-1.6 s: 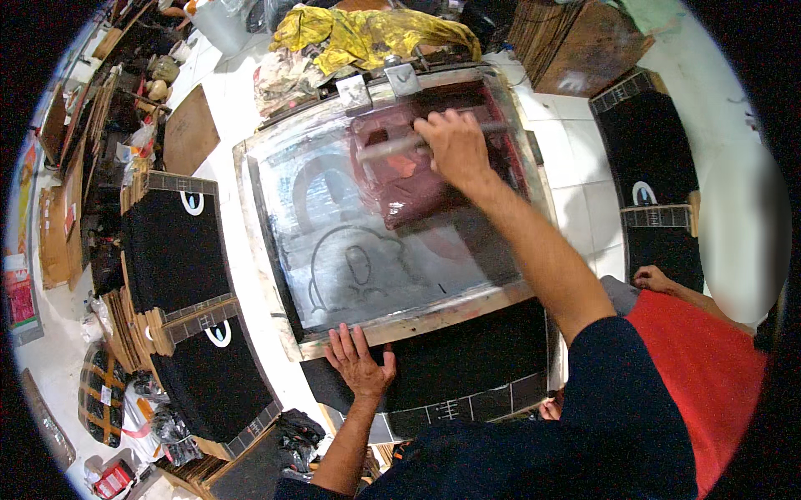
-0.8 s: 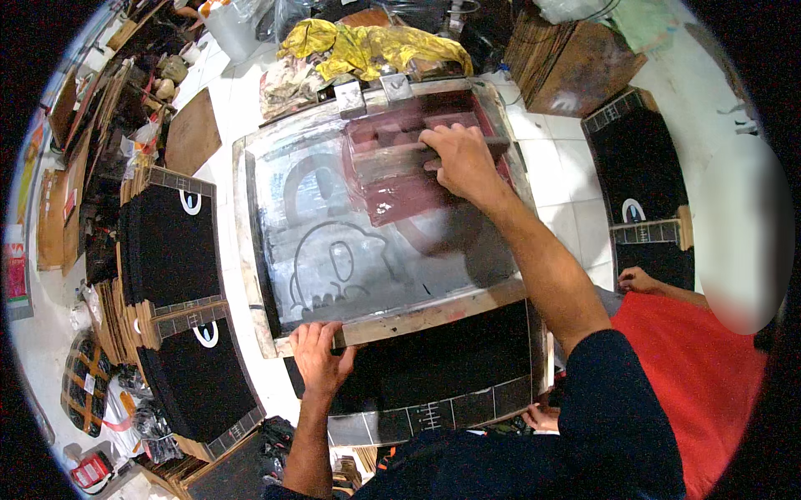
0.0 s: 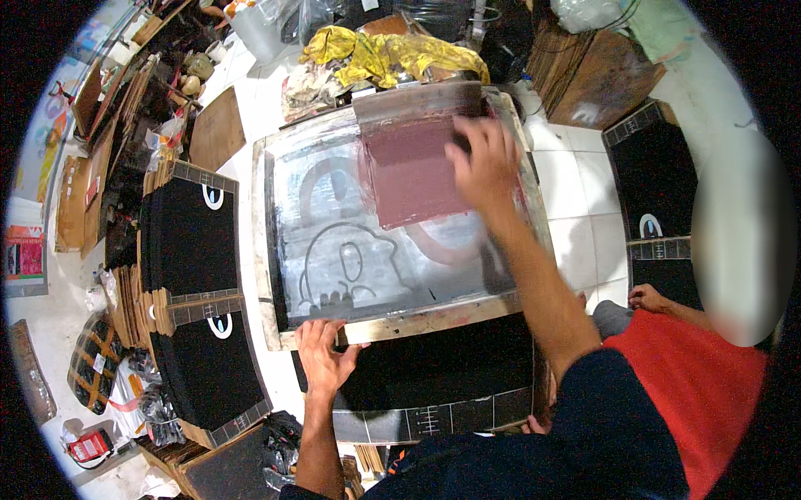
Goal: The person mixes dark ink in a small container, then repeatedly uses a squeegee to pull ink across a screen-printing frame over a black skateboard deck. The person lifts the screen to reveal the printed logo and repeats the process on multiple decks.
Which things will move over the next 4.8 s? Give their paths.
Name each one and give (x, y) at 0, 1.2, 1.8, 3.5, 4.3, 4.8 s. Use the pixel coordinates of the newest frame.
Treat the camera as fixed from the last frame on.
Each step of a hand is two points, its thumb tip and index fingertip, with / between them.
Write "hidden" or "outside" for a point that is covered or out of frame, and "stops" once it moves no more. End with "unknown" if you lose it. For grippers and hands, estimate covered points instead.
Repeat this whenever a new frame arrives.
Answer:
wooden screen-printing frame: (398, 212) (325, 33) (356, 21) (302, 48) (292, 25) (360, 203)
board with black fabric and eye logo: hidden hidden (355, 349) (415, 306) (414, 290) (414, 366)
left hand: (361, 343)/(344, 324) (363, 415)/(364, 410) (365, 429)/(359, 424) (334, 396)/(316, 394) (331, 382)/(308, 381) (234, 335)/(252, 295)
right hand: (446, 158)/(456, 128) outside unknown

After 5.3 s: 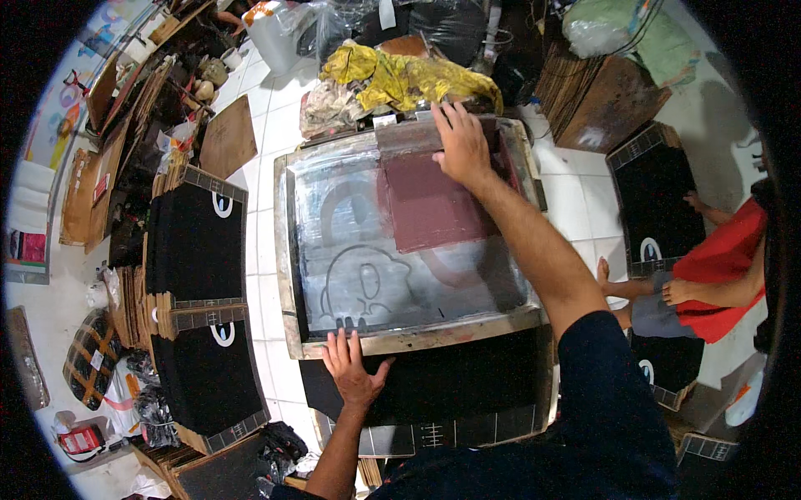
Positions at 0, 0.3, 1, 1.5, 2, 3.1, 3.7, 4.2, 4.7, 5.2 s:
wooden screen-printing frame: (408, 235) (406, 238) (407, 237) (404, 236) (410, 238) (416, 253) (356, 98) (363, 40) (339, 55) (326, 45)
ink-stained squeegee: (434, 135) (438, 139) (449, 190) (452, 197) (456, 215) (439, 146) stops
board with black fabric and eye logo: hidden hidden hidden hidden hidden hidden hidden hidden (240, 399) (224, 390)
left hand: (384, 357)/(351, 334) (382, 364)/(354, 337) (382, 362)/(356, 336) (379, 362)/(353, 336) (367, 357)/(356, 339) (368, 364)/(345, 340) (346, 414)/(343, 416) (359, 434)/(356, 429) (199, 461)/(195, 463) outside
right hand: (439, 155)/(440, 112) (439, 149)/(440, 130) (459, 195)/(450, 178) (456, 200)/(450, 186) (465, 211)/(458, 203) (452, 331)/(466, 308) outside outside outside outside

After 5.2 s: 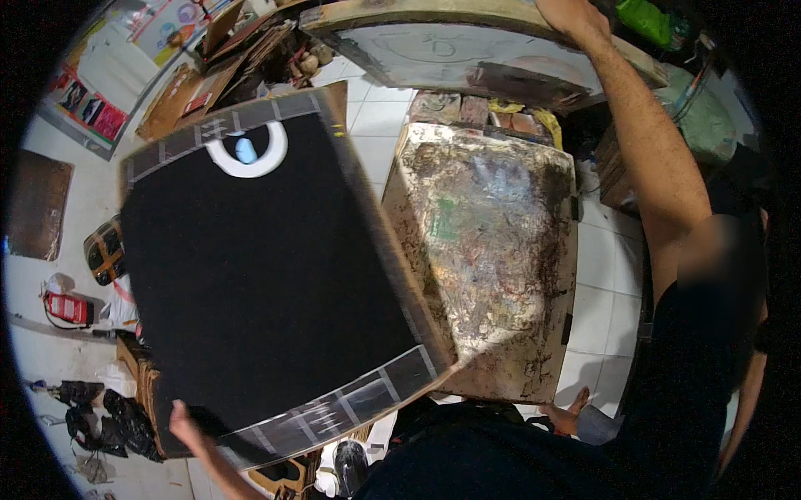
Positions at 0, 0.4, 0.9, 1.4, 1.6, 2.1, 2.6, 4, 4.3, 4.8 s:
wooden screen-printing frame: (469, 52) (476, 64) (469, 53) (442, 57) (460, 52) (481, 182) (471, 210) stops
ink-stained squeegee: (514, 137) (514, 137) (514, 137) (514, 137) (514, 137) (514, 137) (511, 135) (515, 193) (514, 200) (515, 192)
board with black fabric and eye logo: (269, 281) (431, 272) (466, 269) (464, 272) (466, 266) (470, 301) stops
left hand: (172, 400)/(183, 404) (313, 312)/(315, 325) (362, 316)/(351, 316) (359, 312)/(334, 310) (364, 312)/(338, 311) (341, 217)/(370, 217) (425, 302)/(413, 269) (417, 306)/(412, 272) (416, 294)/(414, 268) (412, 287)/(414, 266)
right hand: outside/(555, 0) (548, 1)/(573, 18) outside outside outside (520, 212)/(529, 204) (509, 158)/(516, 128) (515, 204)/(514, 191) (515, 208)/(514, 199) (514, 201)/(515, 185)

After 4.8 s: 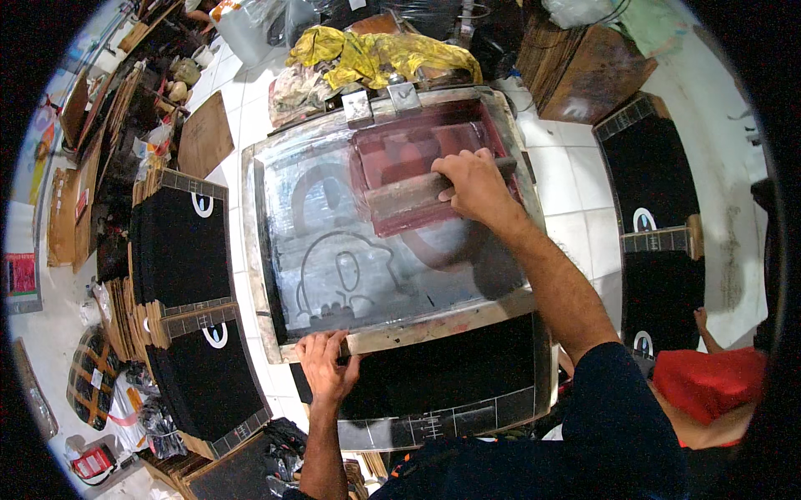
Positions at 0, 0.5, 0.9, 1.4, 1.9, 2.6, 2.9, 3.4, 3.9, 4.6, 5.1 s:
wooden screen-printing frame: (390, 222) (387, 222) (372, 245) (335, 46) (340, 25) (300, 28) (293, 25) (308, 35) (289, 42) (295, 26) (386, 206)
ink-stained squeegee: (438, 187) (411, 107) (422, 295) stops
board with black fabric and eye logo: hidden hidden hidden hidden (350, 331) (206, 411) (173, 404) (363, 307) (412, 288) (412, 280) (416, 353)
left hand: (354, 352)/(344, 333) (354, 357)/(341, 336) (344, 349)/(305, 310) (339, 395)/(338, 392) (373, 415)/(363, 411) (213, 481)/(214, 481) outside (289, 404)/(290, 412) (331, 384)/(317, 388) (331, 376)/(307, 379) (292, 345)/(292, 296)
right hand: (442, 192)/(436, 170) (424, 140)/(424, 106) (462, 275)/(486, 244) outside outside outside outside outside unknown

